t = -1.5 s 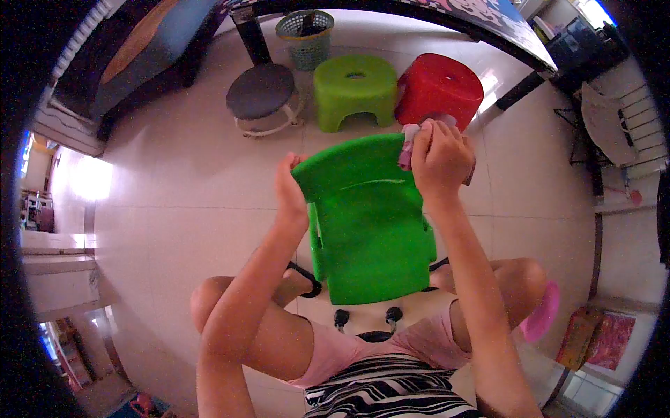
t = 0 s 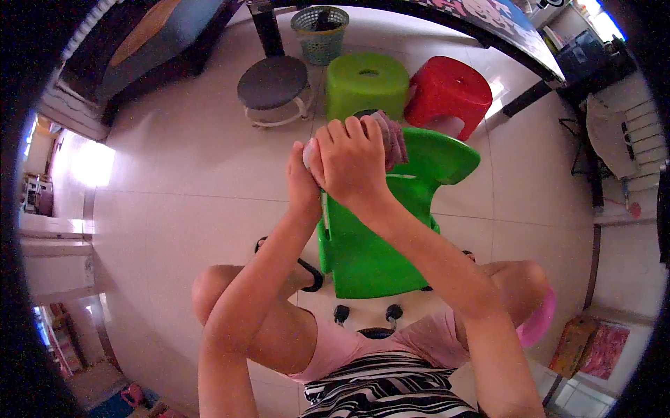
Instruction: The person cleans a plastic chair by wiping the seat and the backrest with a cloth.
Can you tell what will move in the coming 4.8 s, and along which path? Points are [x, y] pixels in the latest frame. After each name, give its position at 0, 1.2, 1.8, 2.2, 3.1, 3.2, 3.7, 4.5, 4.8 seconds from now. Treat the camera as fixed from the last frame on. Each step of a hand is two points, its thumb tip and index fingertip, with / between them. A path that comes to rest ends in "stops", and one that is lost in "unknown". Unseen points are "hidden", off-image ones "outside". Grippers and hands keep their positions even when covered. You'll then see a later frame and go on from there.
green plastic chair: [385, 212] [386, 210] [391, 208] [398, 203] [401, 201] [400, 201] [394, 201] [383, 205] [382, 205]
pink and white cloth: [377, 141] [432, 141] [444, 147] [445, 145] [454, 149] [454, 149] [450, 148] [397, 136] [389, 138]
left hand: [297, 144]/[316, 144] [299, 144]/[315, 148] [296, 144]/[304, 159] [317, 134]/[329, 144] [327, 129]/[332, 151] [324, 128]/[330, 150] [315, 135]/[326, 154] [311, 142]/[325, 146] [311, 142]/[325, 146]
right hand: [315, 142]/[328, 143] [434, 124]/[435, 129] [453, 131]/[453, 135] [456, 130]/[455, 135] [466, 137]/[465, 136] [467, 138]/[466, 139] [461, 127]/[460, 143] [327, 134]/[341, 140] [316, 143]/[330, 146]

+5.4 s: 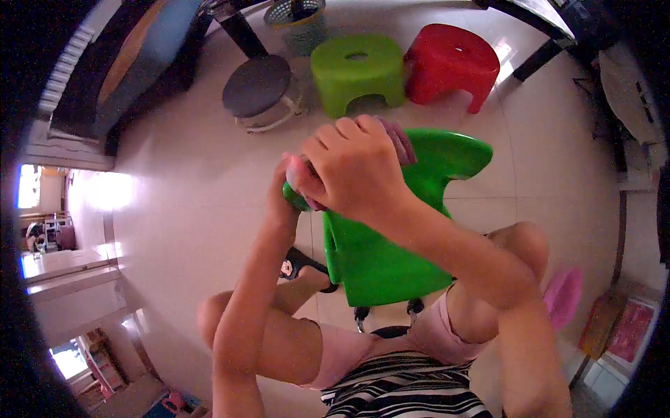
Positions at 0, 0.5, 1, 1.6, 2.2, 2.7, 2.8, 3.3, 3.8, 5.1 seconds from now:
pink and white cloth: [382, 144] [455, 147] [453, 147] [419, 141] [362, 151] [373, 148] [378, 146] [417, 144] [446, 143] [455, 147]
left hand: [291, 163]/[305, 169] [284, 157]/[301, 161] [283, 164]/[297, 161] [293, 159]/[308, 159] [294, 154]/[312, 155] [297, 156]/[314, 155] [296, 160]/[313, 159] [292, 164]/[307, 159] stops
right hand: [303, 163]/[321, 157] [463, 124]/[465, 131] [461, 125]/[463, 133] [412, 111]/[423, 125] [278, 166]/[298, 170] [283, 164]/[306, 165] [290, 158]/[314, 161] [416, 113]/[426, 125] [455, 115]/[455, 123] [453, 171]/[468, 137]

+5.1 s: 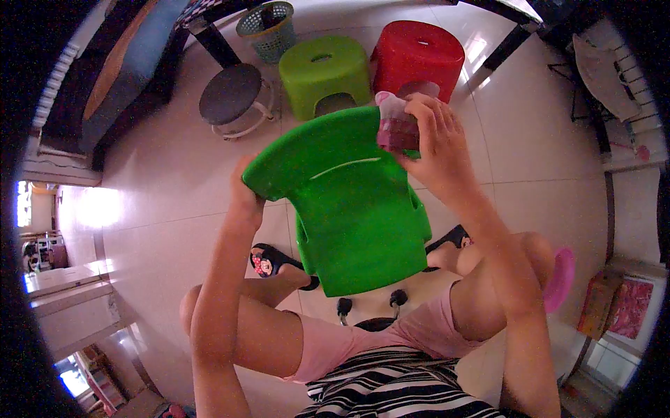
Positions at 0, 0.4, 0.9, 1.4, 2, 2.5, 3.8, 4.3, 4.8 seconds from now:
pink and white cloth: [400, 123] [409, 122] [431, 91] [392, 127] [357, 207] [363, 220] [414, 132] [357, 138] [280, 177]
left hand: [252, 156]/[266, 154] [251, 156]/[266, 155] [250, 156]/[263, 154] [328, 193]/[330, 181] [377, 218]/[365, 192] [370, 224]/[352, 183] [268, 130]/[288, 143] [267, 128]/[288, 148] [266, 132]/[285, 133]
right hand: [404, 148]/[408, 110] [418, 137]/[415, 103] [455, 78]/[446, 77] [433, 95]/[414, 98] [357, 192]/[353, 178] [362, 223]/[355, 205] [405, 149]/[429, 134] [348, 160]/[373, 140] [289, 202]/[294, 172]

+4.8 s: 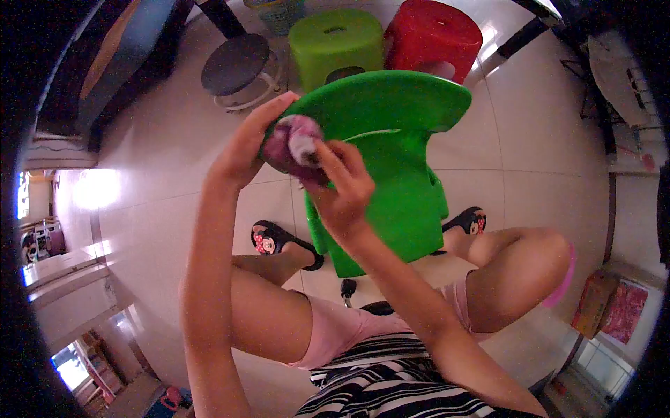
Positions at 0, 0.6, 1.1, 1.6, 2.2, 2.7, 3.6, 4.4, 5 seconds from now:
green plastic chair: [372, 169] [372, 171] [371, 169] [378, 179] [382, 218] [378, 220] stops
pink and white cloth: [295, 146] [299, 154] [437, 119] [454, 133] [462, 181] [446, 178] [292, 213] [452, 180] [478, 181]
left hand: [282, 96]/[302, 100] [292, 105]/[312, 115] [300, 112]/[313, 118] [301, 117]/[314, 125] [315, 165]/[329, 162] [317, 143]/[322, 170] [310, 142]/[327, 152] [318, 145]/[329, 166] [318, 147]/[327, 163]
right hand: [304, 175]/[314, 142] [307, 177]/[317, 153] [422, 126]/[452, 129] [449, 142]/[475, 108] [454, 192]/[480, 172] [440, 191]/[468, 182] [298, 231]/[308, 207] [440, 181]/[471, 179] [467, 181]/[494, 180]

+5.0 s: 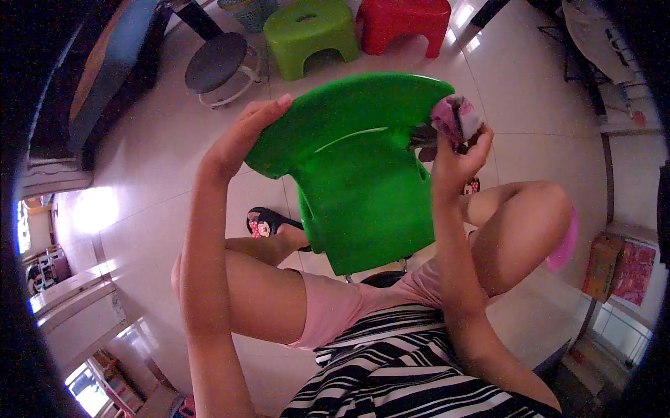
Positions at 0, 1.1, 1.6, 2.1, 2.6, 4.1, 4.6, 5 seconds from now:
green plastic chair: [358, 170] [357, 170] [356, 170] [352, 170] [355, 169] [348, 170] [343, 174] [343, 174]
pink and white cloth: [452, 122] [272, 160] [301, 145] [405, 113] [443, 120] [253, 208] [367, 158] [461, 139]
left hand: [287, 99]/[300, 119] [281, 105]/[292, 112] [288, 108]/[302, 110] [287, 99]/[302, 114] [286, 99]/[300, 114] [286, 101]/[303, 107] [292, 106]/[306, 113] [291, 92]/[313, 99]
right hand: [441, 124]/[468, 119] [275, 179]/[283, 142] [299, 156]/[316, 129] [392, 117]/[425, 102] [434, 121]/[462, 111] [267, 220]/[254, 198] [368, 162]/[381, 136] [460, 130]/[484, 119]

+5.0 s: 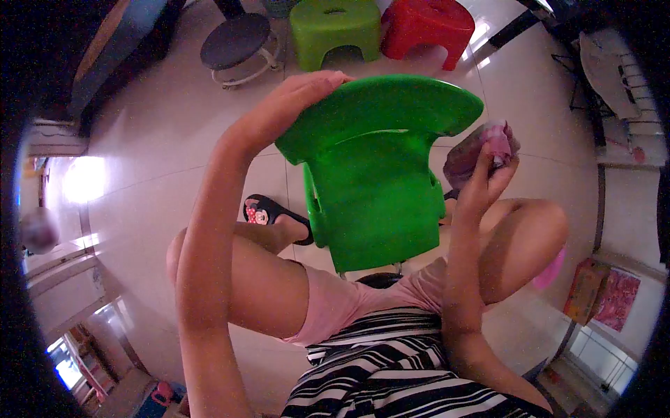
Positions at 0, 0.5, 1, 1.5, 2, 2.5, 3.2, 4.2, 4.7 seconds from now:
green plastic chair: [374, 169] [374, 167] [379, 165] [378, 166] [377, 166] [381, 165] [384, 165] stops
pink and white cloth: [482, 153] [477, 122] [466, 118] [414, 108] [308, 132] [291, 161] [460, 135] [417, 129] [357, 139]
left hand: [338, 78]/[351, 90] [346, 86]/[339, 92] [332, 66]/[348, 86] [333, 66]/[348, 92] [304, 47]/[346, 88] [301, 49]/[349, 88] [353, 108]/[352, 95] stops
right hand: [484, 144]/[505, 137] [471, 127]/[490, 123] [458, 124]/[482, 118] [406, 118]/[431, 102] [310, 149]/[327, 115] [304, 175]/[307, 141] [450, 136]/[476, 132] [404, 142]/[435, 120] [350, 151]/[373, 127]

